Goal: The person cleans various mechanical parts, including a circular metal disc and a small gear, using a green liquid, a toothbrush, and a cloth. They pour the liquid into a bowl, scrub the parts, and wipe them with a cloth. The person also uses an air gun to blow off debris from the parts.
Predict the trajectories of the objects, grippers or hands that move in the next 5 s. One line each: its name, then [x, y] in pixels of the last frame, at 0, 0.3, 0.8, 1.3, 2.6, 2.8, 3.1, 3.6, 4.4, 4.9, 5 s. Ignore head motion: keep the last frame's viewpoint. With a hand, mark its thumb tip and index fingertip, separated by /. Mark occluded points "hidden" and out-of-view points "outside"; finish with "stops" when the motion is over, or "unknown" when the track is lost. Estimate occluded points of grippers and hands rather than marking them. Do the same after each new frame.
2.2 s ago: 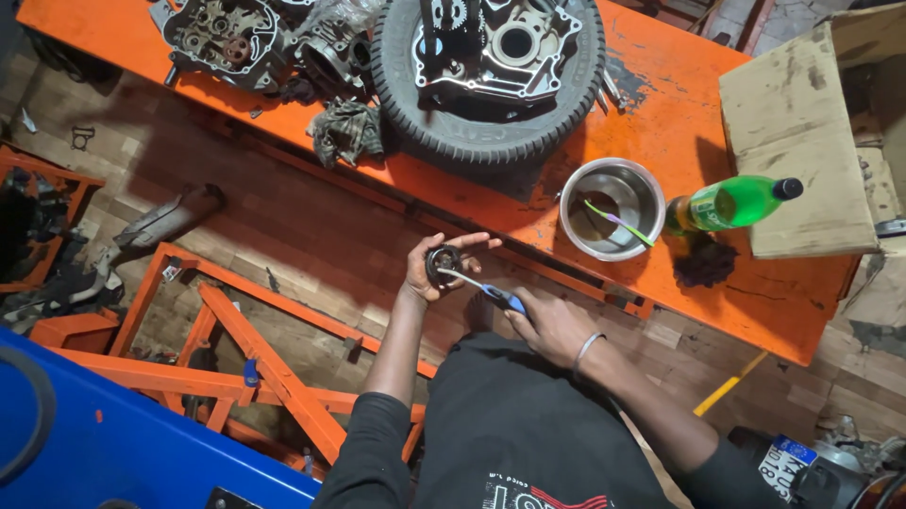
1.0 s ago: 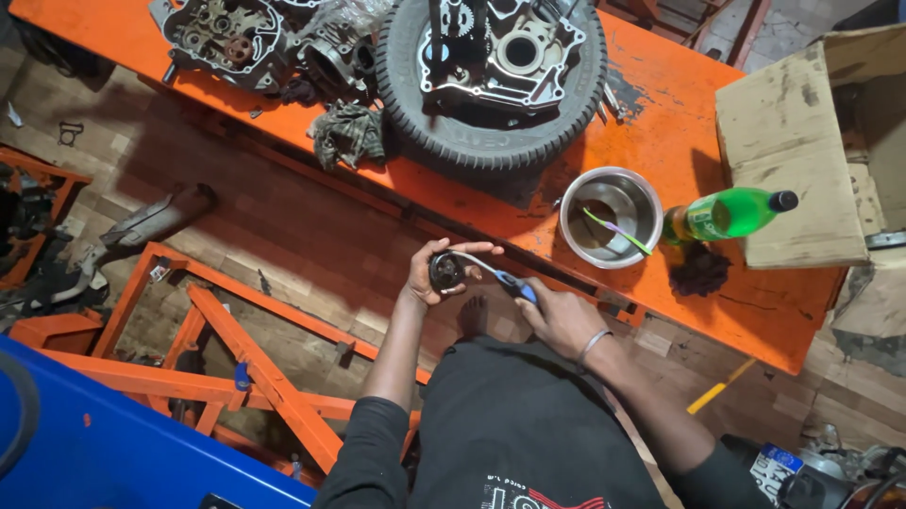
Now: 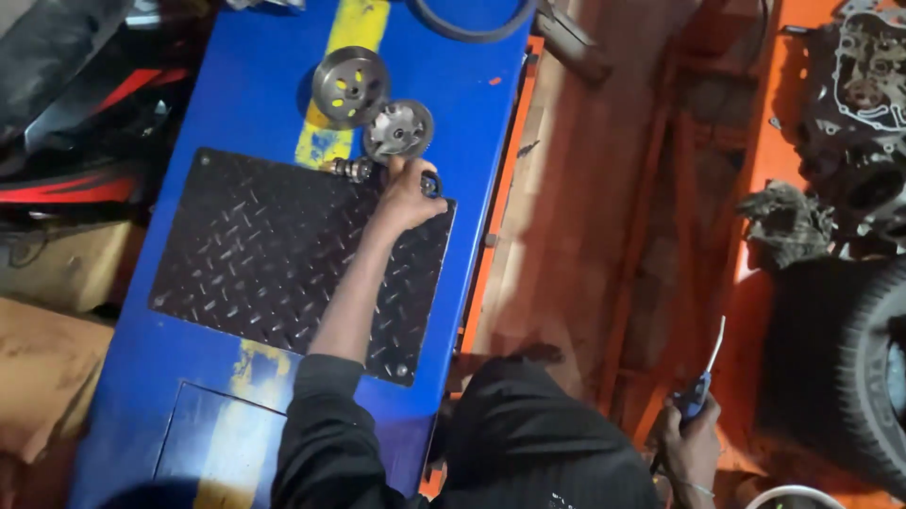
blue air blow gun: [695, 397] [691, 393] [666, 490] outside outside outside stops
left hand: [442, 200]/[420, 162] [452, 195]/[424, 155] [465, 182]/[437, 156] [615, 245]/[624, 232] outside/[703, 507] outside/[682, 505] outside outside/[658, 502] outside outside outside
right hand: [671, 403]/[702, 394] [668, 399]/[700, 387] [649, 490]/[672, 485] outside outside outside outside outside outside outside outside

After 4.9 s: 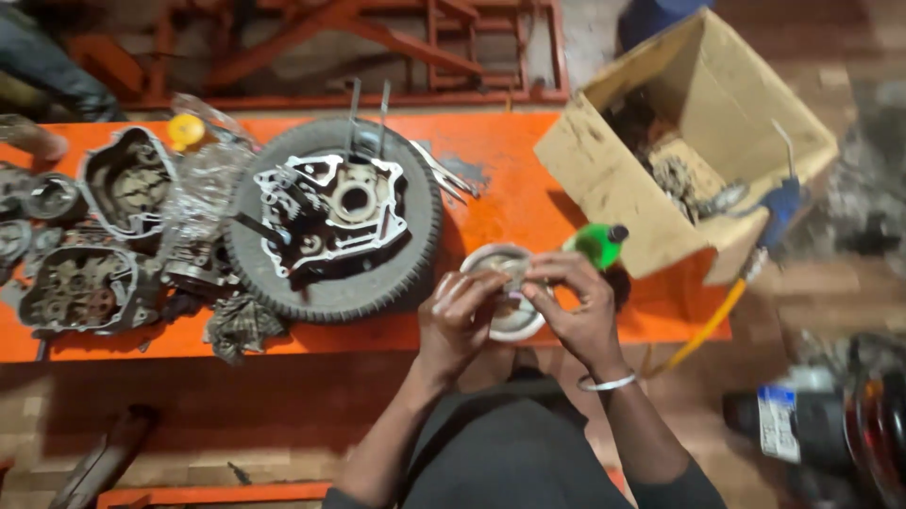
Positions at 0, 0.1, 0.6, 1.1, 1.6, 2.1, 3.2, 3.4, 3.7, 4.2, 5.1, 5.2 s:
circular metal disc: [510, 274] [503, 282] [465, 297] [470, 285] [503, 275] [506, 274] [504, 268] [499, 266] [503, 276] [500, 276] [487, 270] [495, 269]
green toothbrush: [527, 284] [527, 284] [527, 284] [512, 295] [522, 279] [520, 278] [529, 291] [523, 286] [515, 290] [529, 293] [518, 280] [516, 280]
left hand: [500, 294]/[502, 274] [488, 293]/[493, 280] [451, 298]/[460, 288] [446, 276]/[463, 260] [478, 259]/[506, 250] [487, 258]/[514, 251] [485, 251]/[511, 247] [481, 250]/[506, 246] [484, 252]/[511, 250] [486, 244]/[517, 257] [491, 278]/[487, 245] [497, 279]/[493, 246]
right hand: [527, 287]/[534, 272] [521, 291]/[525, 280] [530, 256]/[522, 253] [531, 299]/[531, 297] [535, 312]/[524, 281] [541, 310]/[528, 280] [555, 315]/[539, 284] [551, 318]/[537, 285] [541, 309]/[529, 277] [563, 315]/[540, 288] [541, 306]/[529, 281] [539, 309]/[528, 279]

